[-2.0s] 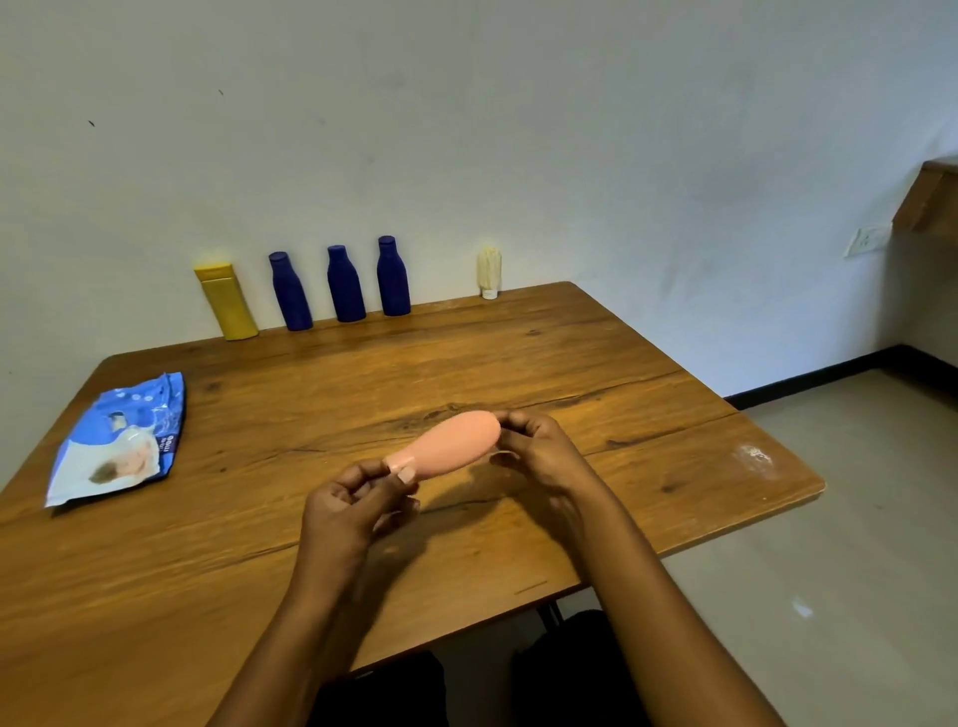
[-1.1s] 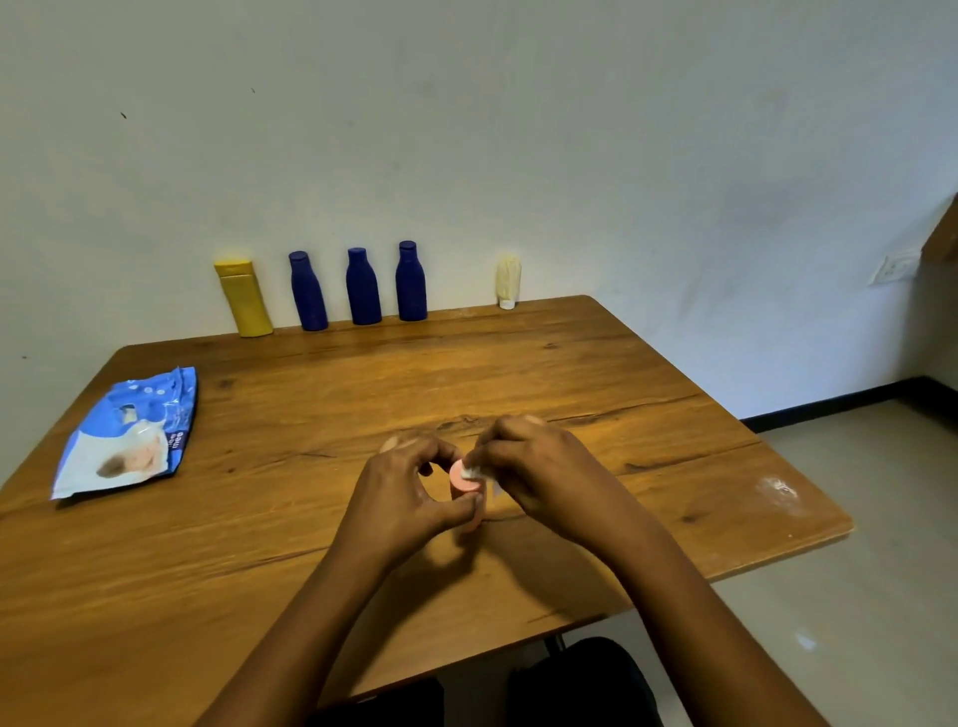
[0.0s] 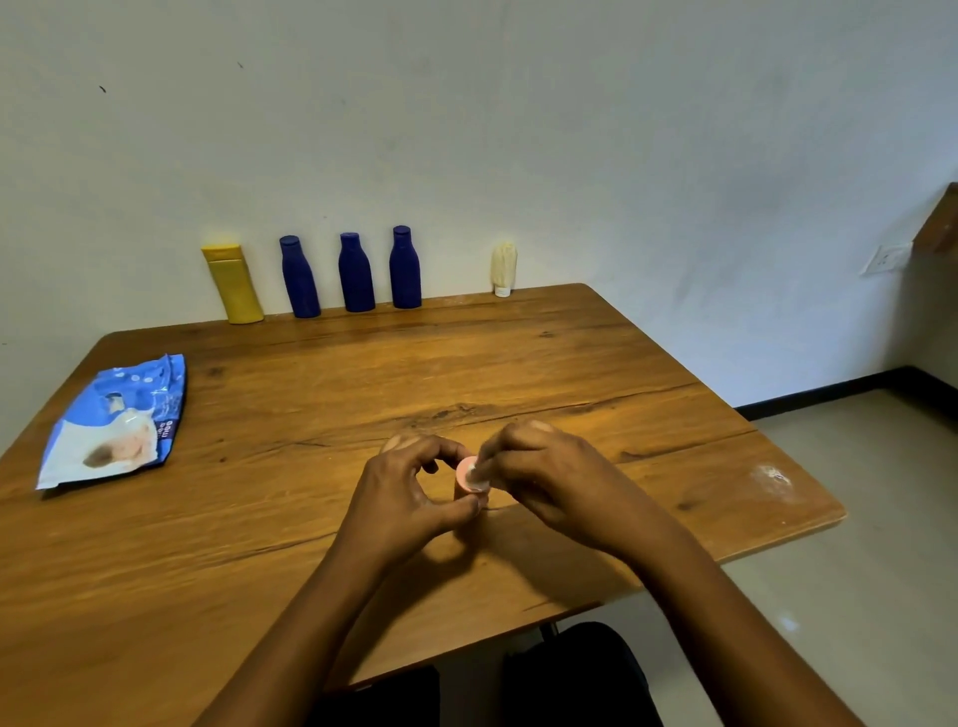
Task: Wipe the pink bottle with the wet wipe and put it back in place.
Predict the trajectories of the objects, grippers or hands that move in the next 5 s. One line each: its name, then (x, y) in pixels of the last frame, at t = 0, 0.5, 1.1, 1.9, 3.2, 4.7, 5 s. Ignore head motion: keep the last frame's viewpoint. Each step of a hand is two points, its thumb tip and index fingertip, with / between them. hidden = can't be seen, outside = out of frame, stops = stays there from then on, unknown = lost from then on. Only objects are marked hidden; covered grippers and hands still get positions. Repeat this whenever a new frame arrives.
pink bottle: (472, 487) (468, 478) (463, 475) (485, 490) (405, 489) (420, 514) (423, 510)
crumpled white wet wipe: (477, 480) (486, 463) (472, 461) (534, 480) (417, 467) (491, 484) (508, 476)
left hand: (489, 502)/(475, 460) (484, 491)/(470, 452) (478, 481)/(460, 449) (496, 508)/(479, 463) (425, 511)/(410, 463) (381, 537)/(371, 496) (390, 528)/(387, 477)
right hand: (497, 482)/(467, 470) (495, 458)/(476, 438) (492, 476)/(471, 464) (529, 457)/(499, 454) (430, 489)/(415, 460) (498, 486)/(485, 471) (514, 469)/(506, 454)

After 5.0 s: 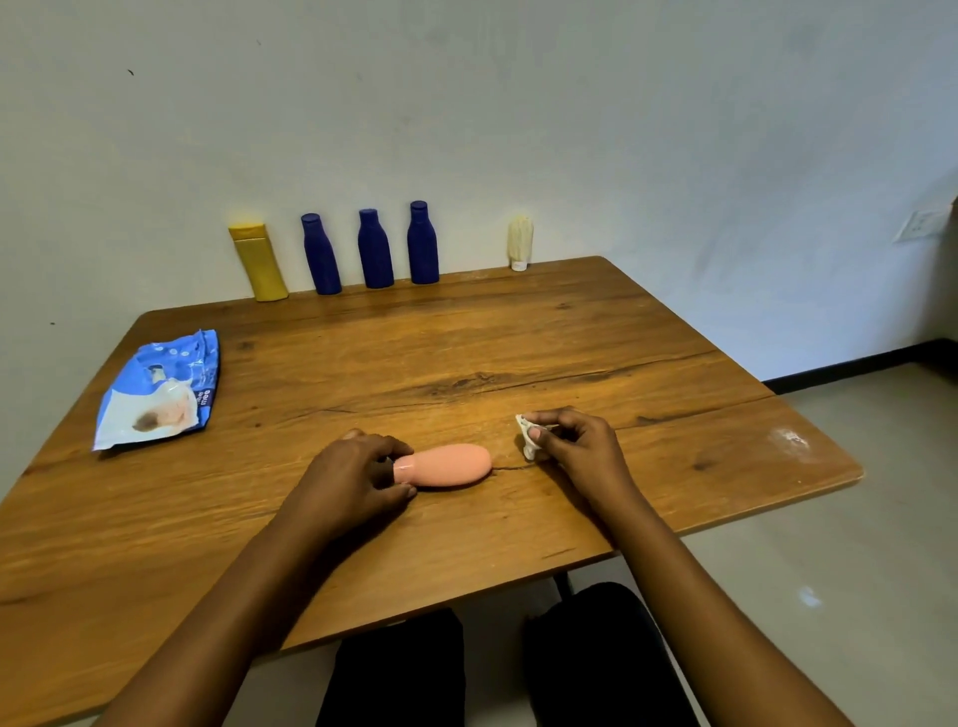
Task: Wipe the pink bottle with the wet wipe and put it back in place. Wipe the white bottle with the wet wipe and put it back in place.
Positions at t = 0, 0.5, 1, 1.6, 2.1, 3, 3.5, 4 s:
pink bottle: (446, 466) (464, 335) (484, 245) (468, 248) stops
crumpled white wet wipe: (527, 436) (563, 365) (585, 302) (587, 295) (588, 295) (620, 286) (623, 284) (574, 365)
pale yellowish-white bottle with white cap: (519, 243) (519, 243) (519, 243) (519, 243) (519, 243) (521, 241) (545, 252) (508, 384)
left hand: (416, 483)/(412, 438) (460, 367)/(455, 366) (494, 261)/(478, 267) (472, 257)/(463, 272) (481, 267)/(460, 274) (529, 263)/(509, 268) (547, 274)/(529, 277) (481, 408)/(468, 394)
right hand: (532, 430)/(525, 415) (566, 358)/(566, 349) (589, 298)/(588, 289) (592, 292)/(592, 281) (593, 291)/(594, 282) (625, 282)/(629, 274) (626, 283)/(630, 273) (583, 362)/(579, 344)

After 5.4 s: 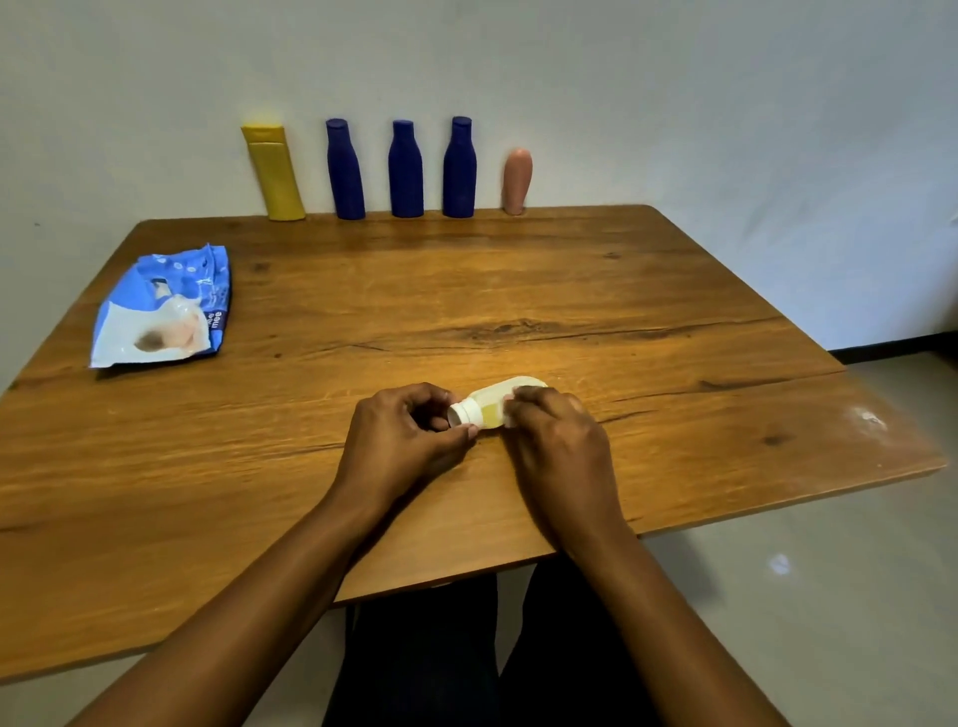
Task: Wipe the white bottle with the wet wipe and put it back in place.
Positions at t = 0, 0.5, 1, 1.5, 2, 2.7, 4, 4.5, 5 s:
crumpled white wet wipe: (507, 409) (535, 391) (557, 394) (563, 388) (564, 377) (478, 407) (558, 375) (497, 407) (559, 374)
right hand: (512, 426)/(507, 403) (544, 404)/(536, 394) (569, 393)/(562, 386) (576, 390)/(566, 382) (577, 382)/(566, 367) (485, 428)/(477, 396) (567, 378)/(558, 361) (492, 427)/(494, 403) (567, 386)/(557, 365)

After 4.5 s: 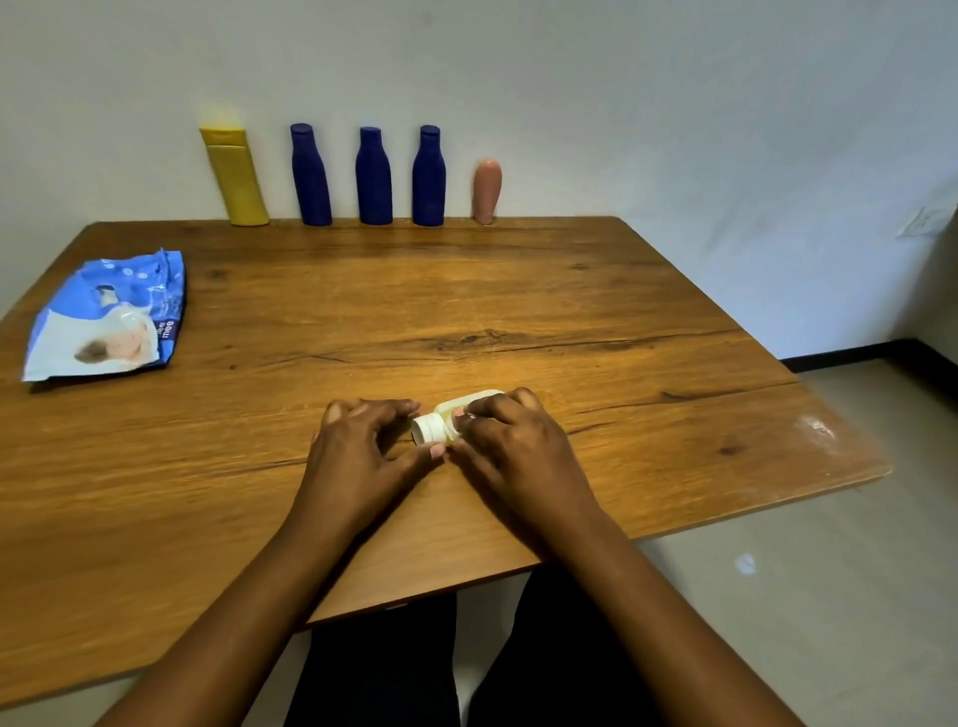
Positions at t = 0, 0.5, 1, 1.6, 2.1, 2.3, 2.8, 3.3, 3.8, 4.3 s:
crumpled white wet wipe: (460, 421) (522, 387) (477, 385) (439, 426) (440, 427) (464, 417) (518, 394) (519, 398) (506, 396) (492, 393)
right hand: (454, 441)/(456, 416) (531, 398)/(521, 378) (487, 404)/(474, 375) (430, 428)/(416, 398) (439, 431)/(422, 400) (525, 390)/(510, 380) (527, 399)/(514, 384) (530, 401)/(519, 393) (525, 375)/(516, 366) (513, 413)/(496, 384)

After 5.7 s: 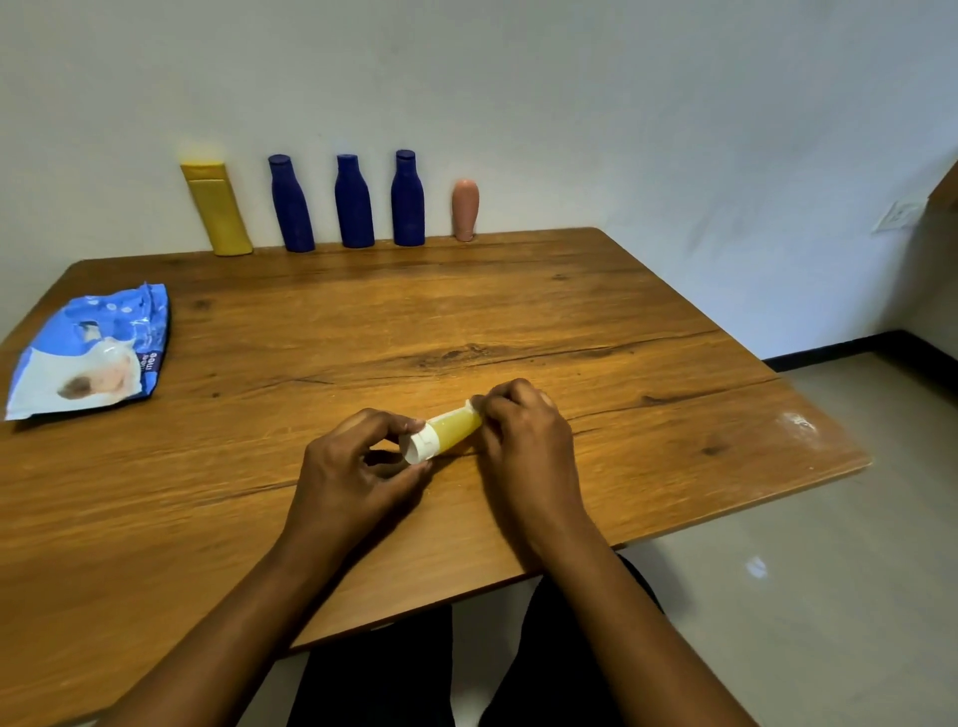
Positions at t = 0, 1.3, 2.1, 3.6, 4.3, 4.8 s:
crumpled white wet wipe: (473, 405) (517, 402) (443, 415) (474, 426) (481, 413) (457, 418)
pale yellowish-white bottle with white cap: (451, 429) (449, 429) (438, 435) (453, 444) (455, 442) (450, 449)
left hand: (431, 467)/(423, 421) (423, 467)/(414, 429) (424, 469)/(416, 433) (430, 477)/(416, 436) stops
right hand: (480, 422)/(472, 397) (527, 396)/(520, 384) (458, 432)/(448, 403) (476, 441)/(466, 420) (489, 421)/(480, 404) (469, 417)/(461, 403)

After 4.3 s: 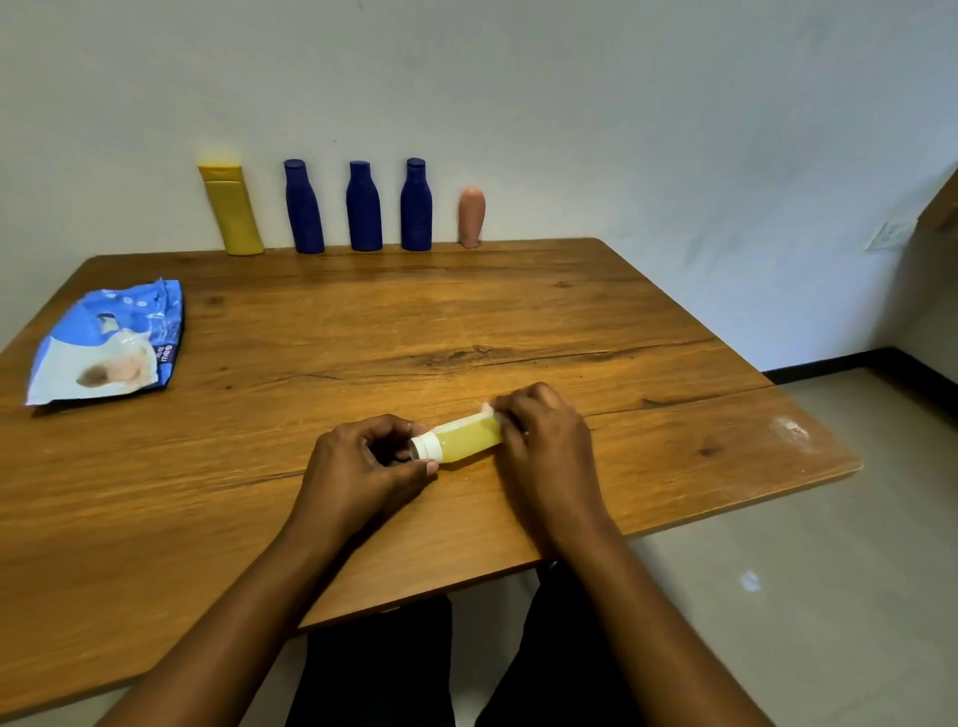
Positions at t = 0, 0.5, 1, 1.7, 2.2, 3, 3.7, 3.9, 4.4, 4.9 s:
crumpled white wet wipe: (488, 409) (465, 413) (436, 431) (510, 419) (524, 417) (452, 420) (498, 423) (500, 426) (462, 409) (501, 395)
pale yellowish-white bottle with white cap: (463, 436) (458, 442) (441, 447) (465, 438) (466, 438) (450, 444) (461, 435) (463, 435) (454, 434) (465, 429)
left hand: (434, 470)/(426, 431) (436, 473)/(427, 435) (435, 471)/(426, 437) (434, 470)/(426, 427) (435, 468)/(427, 428) (432, 474)/(424, 434) (433, 444)/(424, 420) (442, 442)/(424, 415) (439, 467)/(428, 421) (436, 466)/(428, 422)
right hand: (496, 417)/(487, 401) (477, 412)/(469, 399) (450, 426)/(440, 411) (519, 413)/(513, 405) (532, 407)/(526, 400) (465, 413)/(459, 405) (504, 425)/(499, 414) (509, 434)/(502, 417) (471, 421)/(466, 401) (507, 402)/(503, 388)

